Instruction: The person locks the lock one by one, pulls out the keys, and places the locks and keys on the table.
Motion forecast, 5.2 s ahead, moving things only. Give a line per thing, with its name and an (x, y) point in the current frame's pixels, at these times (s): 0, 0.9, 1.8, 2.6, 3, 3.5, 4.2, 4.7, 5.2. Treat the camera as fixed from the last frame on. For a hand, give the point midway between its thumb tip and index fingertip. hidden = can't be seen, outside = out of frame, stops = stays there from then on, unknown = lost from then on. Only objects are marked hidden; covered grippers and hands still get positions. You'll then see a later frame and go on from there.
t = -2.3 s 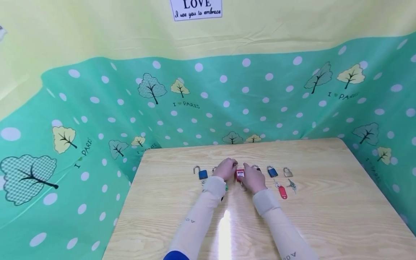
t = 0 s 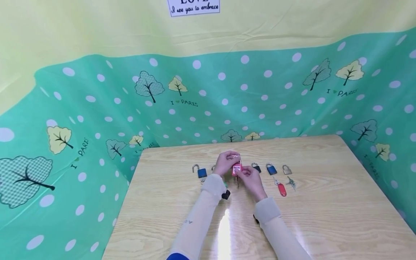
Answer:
left hand: (238, 157) (235, 153) (236, 156) (230, 154) (234, 158) (235, 159) (224, 156) (218, 164) (220, 170)
right hand: (235, 170) (237, 175) (241, 177) (242, 184) (243, 186) (244, 187) (240, 184) (222, 183) (219, 183)

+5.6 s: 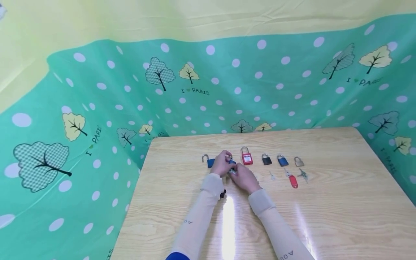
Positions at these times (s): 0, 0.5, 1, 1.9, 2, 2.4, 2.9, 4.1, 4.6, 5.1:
small blue padlock: (231, 162) (235, 162) (235, 161) (234, 160) (234, 160) (235, 163) (236, 163) (239, 158) stops
key with green tag: (232, 170) (232, 172) (233, 173) (236, 175) (235, 177) (236, 181) (237, 184) hidden hidden (242, 166)
left hand: (232, 160) (232, 156) (233, 155) (231, 152) (231, 152) (232, 156) (233, 158) (234, 155) stops
right hand: (230, 172) (232, 168) (230, 166) (231, 165) (231, 165) (232, 167) (232, 167) (237, 162) (239, 164) (240, 163)

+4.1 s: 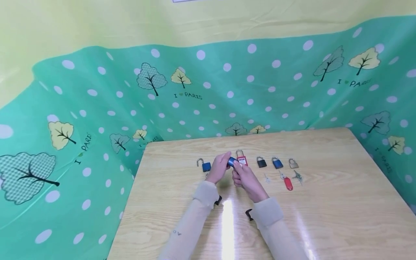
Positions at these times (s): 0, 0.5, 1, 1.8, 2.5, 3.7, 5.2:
small blue padlock: (232, 162) (231, 161) (230, 160) (228, 165) (226, 164) stops
key with green tag: hidden hidden (235, 170) (233, 178) (232, 180) (231, 188) hidden
left hand: (228, 159) (228, 158) (228, 157) (229, 163) (226, 162) (224, 163) (208, 164)
right hand: (231, 166) (233, 168) (234, 167) (229, 172) (230, 174) (232, 184) (219, 180)

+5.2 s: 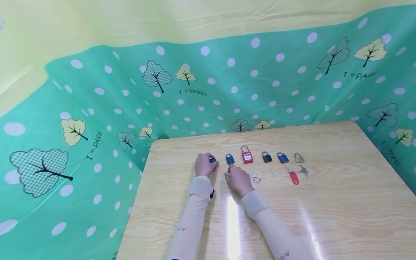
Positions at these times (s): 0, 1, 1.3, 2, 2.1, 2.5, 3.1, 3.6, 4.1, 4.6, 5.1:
larger blue padlock: (212, 160) (214, 162) (214, 161) (217, 163) (216, 165) (214, 169) (212, 168) (212, 166) (213, 164) (211, 166) (208, 167)
small silver key: hidden (218, 171) (218, 168) hidden hidden hidden (213, 178) (213, 176) hidden hidden hidden
left hand: (213, 160) (213, 160) (213, 158) (211, 158) (209, 157) (208, 159) (207, 158) (208, 155) (208, 154) (208, 156) (204, 155)
right hand: (225, 175) (217, 176) (214, 169) (214, 169) (213, 172) (211, 176) (210, 174) (209, 171) (211, 170) (209, 172) (206, 173)

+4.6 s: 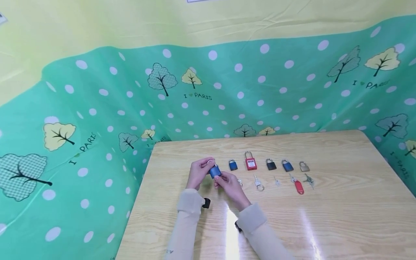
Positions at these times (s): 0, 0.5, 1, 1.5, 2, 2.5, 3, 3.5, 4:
left hand: (211, 161) (208, 160) (203, 165) (205, 164) (206, 163) (209, 162) (208, 161) (210, 167) (209, 169)
right hand: (211, 178) (209, 179) (211, 176) (208, 174) (212, 178) (216, 179) (217, 179) (218, 182) (216, 187)

